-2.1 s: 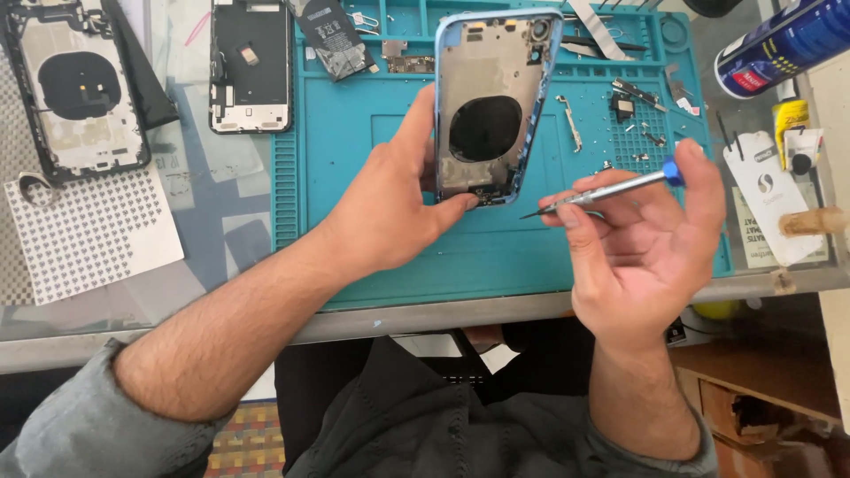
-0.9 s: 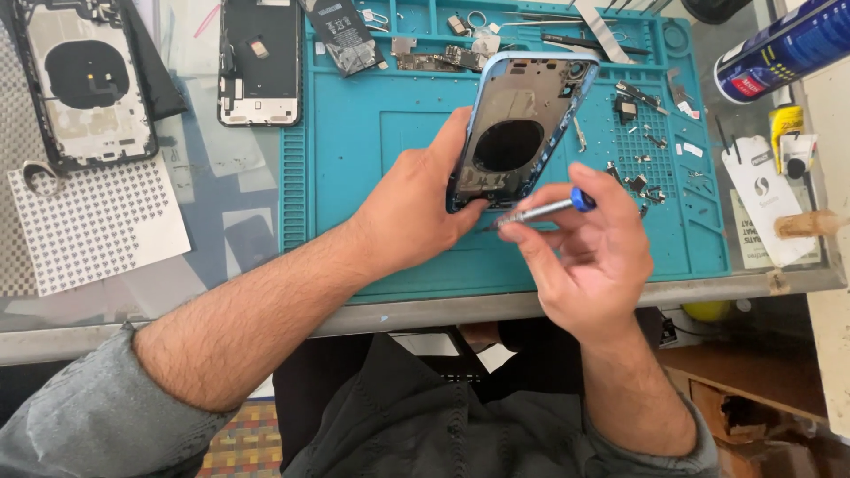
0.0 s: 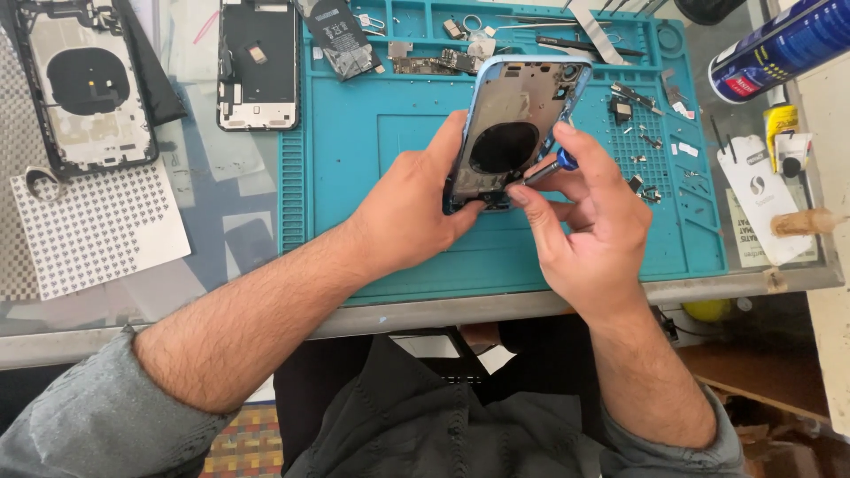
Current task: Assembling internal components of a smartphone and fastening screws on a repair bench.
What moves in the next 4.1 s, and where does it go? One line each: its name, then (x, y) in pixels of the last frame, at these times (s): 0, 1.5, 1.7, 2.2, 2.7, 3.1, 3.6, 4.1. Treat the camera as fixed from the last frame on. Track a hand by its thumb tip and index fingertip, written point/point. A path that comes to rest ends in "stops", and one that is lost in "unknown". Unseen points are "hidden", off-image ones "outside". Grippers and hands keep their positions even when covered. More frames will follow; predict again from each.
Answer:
silver screwdriver with blue cap: (542, 174) (532, 170) (529, 170) (618, 220) (742, 181) (703, 195) (707, 195) (651, 189)
right hand: (519, 189)/(561, 134) (526, 172)/(542, 136) (514, 176)/(539, 139) (613, 211)/(651, 184) (697, 181)/(835, 143) (671, 201)/(776, 165) (665, 199)/(777, 165) (609, 196)/(701, 150)

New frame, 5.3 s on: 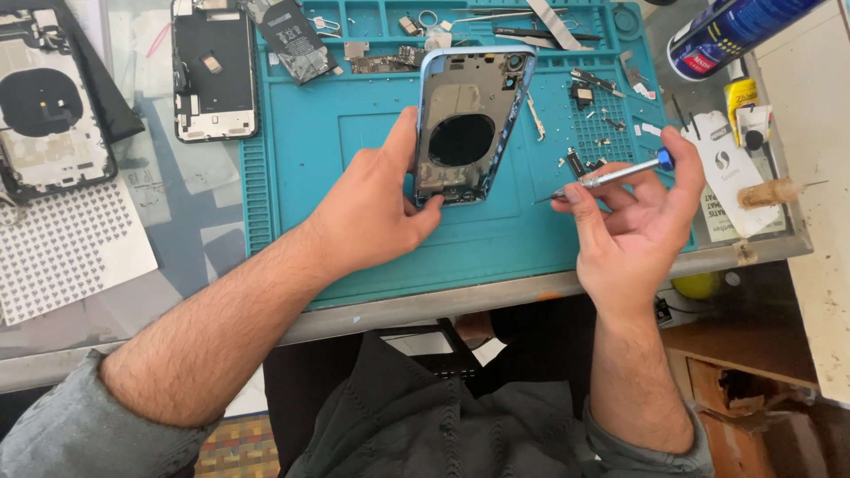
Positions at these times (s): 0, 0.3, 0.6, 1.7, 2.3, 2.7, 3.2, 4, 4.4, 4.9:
silver screwdriver with blue cap: (610, 178) (562, 195) (502, 182) (491, 171) (607, 172) (571, 185) (497, 176) (488, 179) (480, 181) (475, 182)
left hand: (440, 203)/(431, 118) (431, 208)/(432, 120) (425, 212)/(432, 120) (408, 215)/(436, 122) (415, 210)/(423, 158) (433, 158)/(430, 177) (422, 150)/(452, 178) stops
right hand: (574, 183)/(665, 136) (525, 210)/(613, 150) (475, 200)/(526, 143) (467, 188)/(515, 131) (572, 174)/(684, 126) (529, 193)/(631, 141) (472, 189)/(519, 143) (464, 190)/(505, 146) (459, 191)/(492, 147) (455, 192)/(484, 151)

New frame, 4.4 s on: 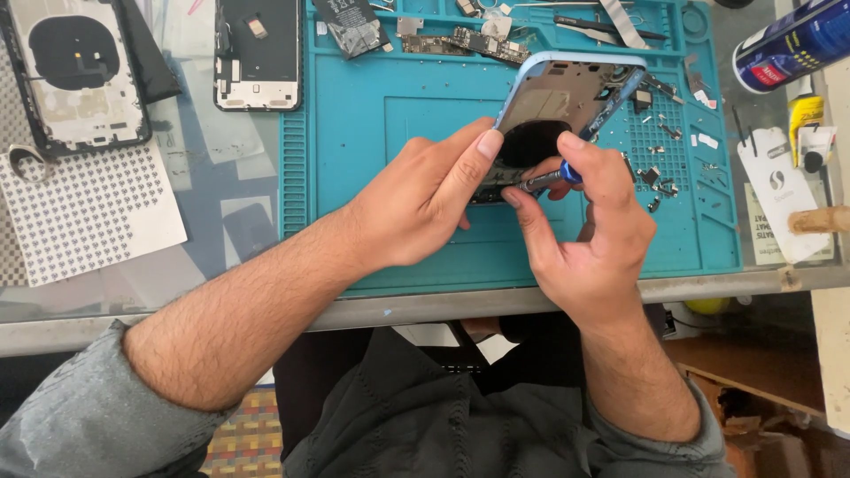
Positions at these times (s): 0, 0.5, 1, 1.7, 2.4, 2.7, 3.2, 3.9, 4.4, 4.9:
silver screwdriver with blue cap: (542, 181) (535, 180) (533, 167) (534, 157) (543, 145) (544, 147) (543, 149) (565, 170) (557, 167) (554, 161)
left hand: (495, 140)/(508, 177) (495, 142)/(506, 177) (491, 137)/(485, 184) (492, 135)/(490, 182) (492, 136)/(499, 178) (491, 135)/(495, 179) (491, 134)/(489, 181) (494, 133)/(471, 174) stops
right hand: (514, 188)/(565, 145) (508, 189)/(554, 148) (520, 171)/(545, 130) (521, 154)/(536, 119) (532, 148)/(547, 107) (528, 149)/(545, 109) (532, 147)/(546, 112) (574, 156)/(601, 127) (562, 155)/(583, 126) (558, 149)/(574, 112)

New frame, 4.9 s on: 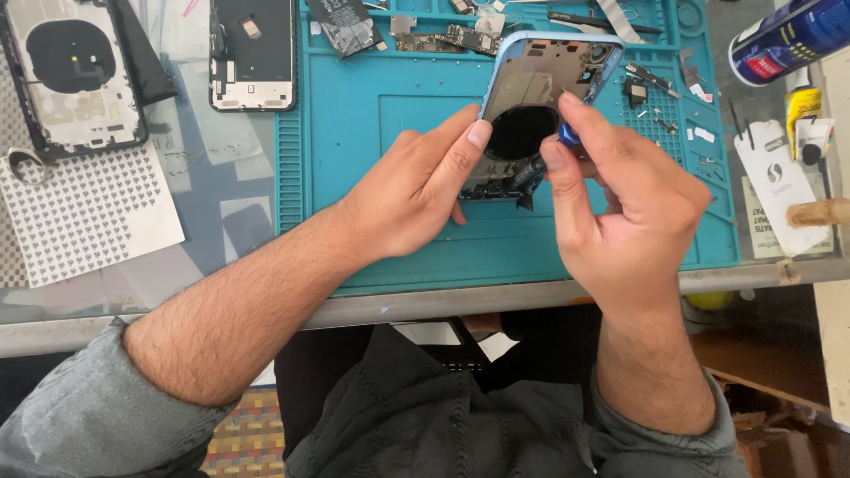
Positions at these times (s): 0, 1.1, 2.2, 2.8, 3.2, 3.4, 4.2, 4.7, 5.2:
light blue phone housing: (537, 117) (535, 116) (506, 58) (538, 78) (595, 98) (528, 72) (501, 67) (511, 87) (504, 87)
silver screwdriver with blue cap: (547, 157) (548, 143) hidden (654, 232) (648, 222) (649, 224) (610, 184) (670, 196) outside
left hand: (486, 131)/(471, 173) (486, 130)/(475, 173) (434, 102)/(450, 150) (455, 178)/(508, 112) (489, 225)/(507, 192) (459, 155)/(503, 110) (457, 80)/(482, 37) (473, 104)/(493, 85) (468, 102)/(480, 115)
right hand: (551, 144)/(566, 107) (543, 138)/(557, 101) (535, 424)/(579, 467) (603, 175)/(605, 142) (609, 217)/(605, 141) (595, 171)/(596, 143) (585, 177)/(565, 172) (648, 186)/(614, 200) (655, 22)/(656, 54)

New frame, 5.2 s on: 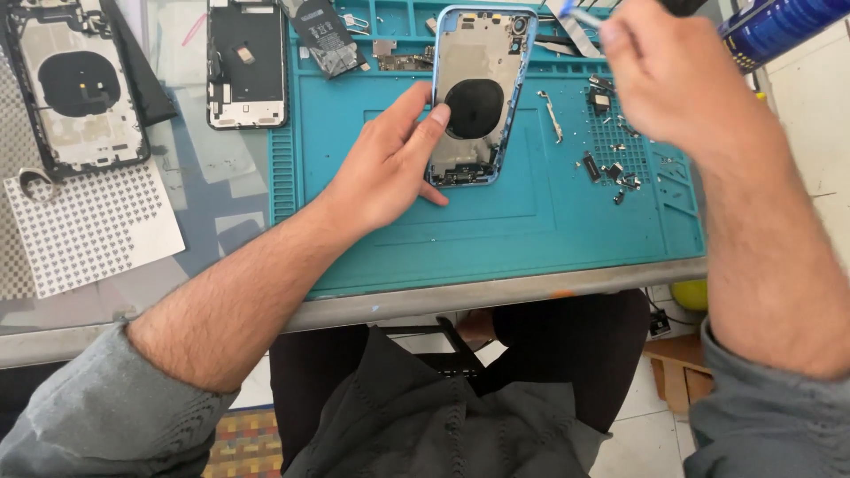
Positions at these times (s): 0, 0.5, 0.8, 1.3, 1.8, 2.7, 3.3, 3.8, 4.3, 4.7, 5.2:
silver screwdriver with blue cap: (594, 20) outside (558, 4) (555, 13) stops
thin dark metal tweezers: (555, 46) (548, 44) (545, 44) (577, 12) (569, 159) (550, 204) (550, 209) (527, 189) stops
left hand: (445, 113)/(458, 125) (443, 111)/(459, 121) (443, 109)/(454, 129) (449, 147)/(466, 104) (457, 174)/(450, 103) (472, 187)/(446, 97) (469, 189)/(444, 97) (467, 184)/(452, 99) stops
right hand: (609, 39)/(613, 67) (552, 26)/(556, 22) (539, 45)/(537, 44) outside (553, 180)/(569, 178) (545, 213)/(530, 195) (561, 224)/(555, 216) (520, 201)/(510, 189) stops

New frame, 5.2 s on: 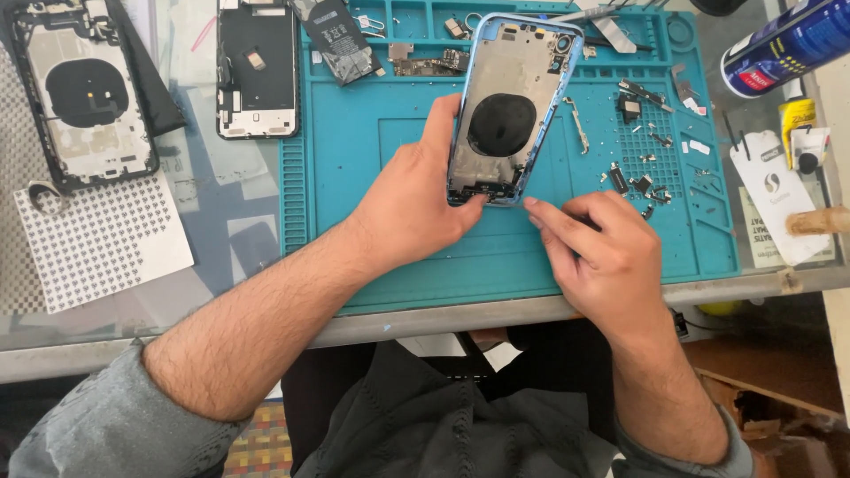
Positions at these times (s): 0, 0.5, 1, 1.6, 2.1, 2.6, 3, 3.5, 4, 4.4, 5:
light blue phone housing: (509, 112) (509, 110) (509, 109) (510, 110) (508, 110) (508, 111) (508, 110) (507, 107) (516, 112) (528, 119) (529, 117)
thin dark metal tweezers: (545, 211) (544, 213) (545, 210) (544, 211) (543, 211) (541, 212) (543, 211) (519, 205) (527, 207) (523, 207) (515, 207)
left hand: (484, 197)/(470, 110) (483, 196)/(470, 108) (485, 196)/(472, 108) (485, 198)/(472, 113) (482, 198)/(472, 117) (484, 198)/(471, 118) (467, 194)/(474, 127) (454, 192)/(478, 118) (451, 192)/(483, 120) (449, 197)/(487, 129) (448, 195)/(486, 128)
right hand: (543, 211)/(529, 204) (556, 209)/(526, 205) (557, 209)/(530, 204) (549, 212)/(527, 205) (551, 210)/(527, 205) (553, 209)/(524, 205) (553, 209)/(526, 205) (513, 206)/(499, 198) (520, 208)/(511, 200) (517, 208)/(510, 204) (512, 209)/(502, 198)

